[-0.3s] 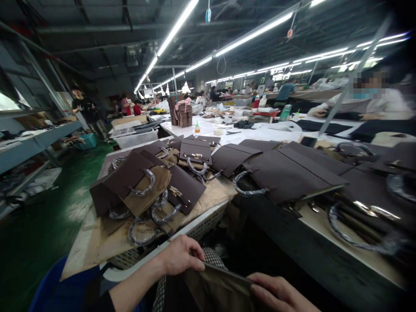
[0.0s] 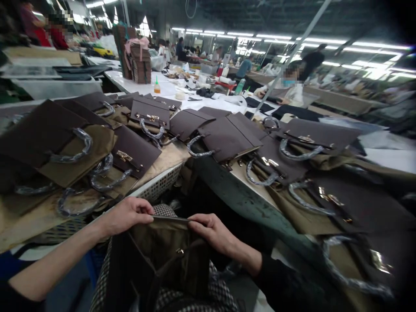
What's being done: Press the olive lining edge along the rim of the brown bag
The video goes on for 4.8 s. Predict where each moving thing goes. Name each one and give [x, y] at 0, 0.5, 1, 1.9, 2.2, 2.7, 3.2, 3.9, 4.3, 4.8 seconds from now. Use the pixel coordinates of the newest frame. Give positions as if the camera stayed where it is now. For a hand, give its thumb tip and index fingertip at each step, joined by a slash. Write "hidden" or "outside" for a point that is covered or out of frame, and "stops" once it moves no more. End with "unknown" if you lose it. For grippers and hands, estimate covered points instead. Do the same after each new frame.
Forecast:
brown bag with olive lining: [166, 263] [163, 262] [157, 256] [165, 248] [166, 246] [166, 247] [165, 248] [166, 246] [167, 249] [167, 250]
left hand: [154, 218]/[153, 218] [154, 217]/[153, 217] [120, 227]/[126, 216] [140, 221]/[136, 211] [139, 219]/[135, 209] [139, 214]/[134, 210] [139, 214]/[138, 212] [143, 211]/[139, 213] [141, 213]/[140, 212] [138, 215]/[138, 209]
right hand: [190, 222]/[187, 230] [158, 229]/[169, 224] [156, 220]/[160, 221] [153, 213]/[150, 203] [147, 213]/[144, 206] [147, 209]/[148, 207] [147, 209]/[151, 205] [145, 209]/[145, 206] [151, 214]/[149, 210] [152, 215]/[148, 210]

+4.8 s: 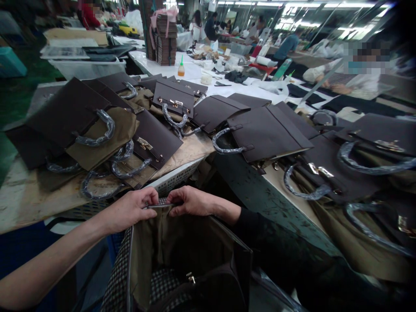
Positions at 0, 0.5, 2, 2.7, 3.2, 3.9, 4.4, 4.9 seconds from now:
left hand: [157, 213]/[156, 207] [157, 212]/[152, 211] [158, 211]/[155, 212] [157, 213]/[155, 217] [159, 213]/[158, 214] [161, 214]/[158, 215] [164, 211]/[161, 215] [162, 208]/[157, 214]

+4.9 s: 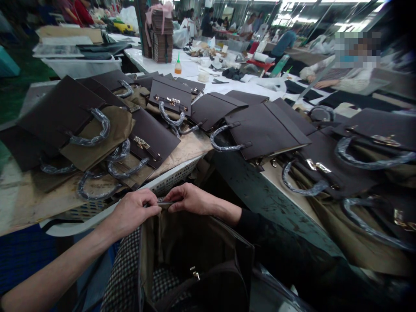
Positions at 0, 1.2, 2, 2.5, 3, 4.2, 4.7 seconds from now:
brown bag with olive lining: [194, 262] [188, 260] [190, 261] [196, 263] [200, 269] [178, 260] [175, 261]
left hand: [160, 207]/[155, 214] [159, 217]/[153, 221] [155, 210]/[151, 216] [160, 207]/[157, 212] [165, 209]/[153, 205] [152, 220]/[157, 212] [149, 220]/[150, 210]
right hand: [170, 212]/[163, 204] [172, 205]/[172, 211] [170, 209]/[171, 213] [177, 209]/[175, 215] [176, 216]/[174, 215] [172, 215]/[161, 213] [154, 218]/[160, 215]

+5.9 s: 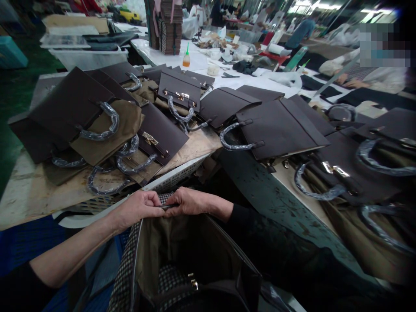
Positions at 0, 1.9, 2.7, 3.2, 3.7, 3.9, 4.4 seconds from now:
brown bag with olive lining: [192, 264] [180, 281] [199, 277] [198, 275] [203, 277] [204, 278] [205, 289]
right hand: [166, 218]/[174, 215] [168, 220]/[180, 219] [180, 220]/[186, 219] [192, 217]/[196, 220] [216, 232]/[225, 236] [216, 229]/[227, 235] [248, 270]/[255, 270]

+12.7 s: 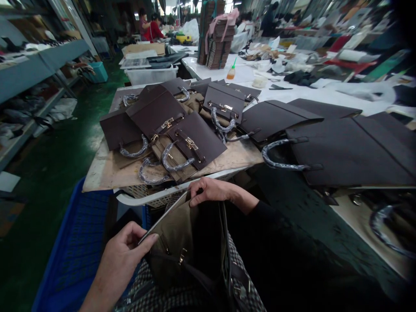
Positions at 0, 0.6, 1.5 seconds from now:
left hand: [157, 232]/[147, 243] [158, 230]/[153, 228] [165, 234]/[160, 237]
right hand: [191, 206]/[192, 203] [188, 199]/[189, 198] [189, 197]/[188, 189]

